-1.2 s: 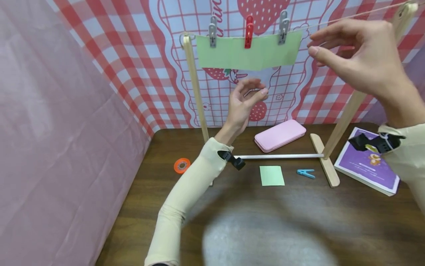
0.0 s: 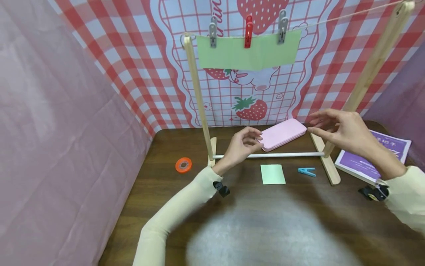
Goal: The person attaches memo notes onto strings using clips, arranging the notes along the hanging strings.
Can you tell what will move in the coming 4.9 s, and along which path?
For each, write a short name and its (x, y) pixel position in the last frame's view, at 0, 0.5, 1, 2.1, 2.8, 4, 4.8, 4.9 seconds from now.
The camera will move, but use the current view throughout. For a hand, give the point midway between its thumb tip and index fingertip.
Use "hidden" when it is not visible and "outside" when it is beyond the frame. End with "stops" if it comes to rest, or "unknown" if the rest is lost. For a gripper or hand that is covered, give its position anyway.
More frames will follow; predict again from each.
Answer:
light green memo note: (273, 174) (273, 174) (273, 174) (273, 175) (274, 175) (277, 176) (277, 163) (277, 160)
blue clothespin: (307, 171) (307, 171) (307, 171) (307, 172) (306, 173) (309, 169) (304, 164) (304, 162)
left hand: (262, 140) (264, 157) (264, 167) (267, 168) (267, 171) (267, 170) (265, 162) (265, 159)
right hand: (309, 126) (308, 150) (310, 166) (309, 173) (308, 175) (308, 168) (302, 164) (302, 162)

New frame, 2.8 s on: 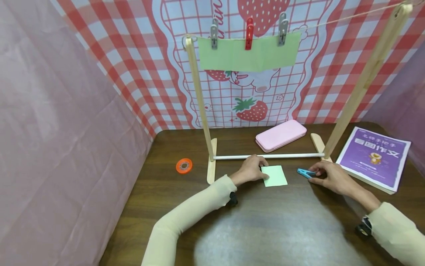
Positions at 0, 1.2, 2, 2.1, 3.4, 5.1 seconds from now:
light green memo note: (274, 176) (278, 176) (278, 163) (278, 160) (282, 121) (300, 69)
blue clothespin: (306, 174) (309, 169) (304, 165) (304, 163) (299, 123) (323, 26)
left hand: (267, 172) (268, 171) (265, 163) (266, 160) (268, 125) (284, 81)
right hand: (308, 176) (308, 169) (302, 164) (302, 162) (299, 127) (331, 7)

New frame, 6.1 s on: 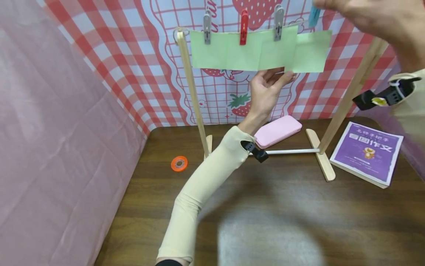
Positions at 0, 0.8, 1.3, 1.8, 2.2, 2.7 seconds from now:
light green memo note: (309, 52) (314, 46) (314, 46) (311, 46) (308, 41) (308, 41)
left hand: (287, 71) (291, 67) (290, 65) (289, 66) (286, 71) (279, 86)
right hand: outside (313, 4) (313, 1) outside (323, 20) (320, 55)

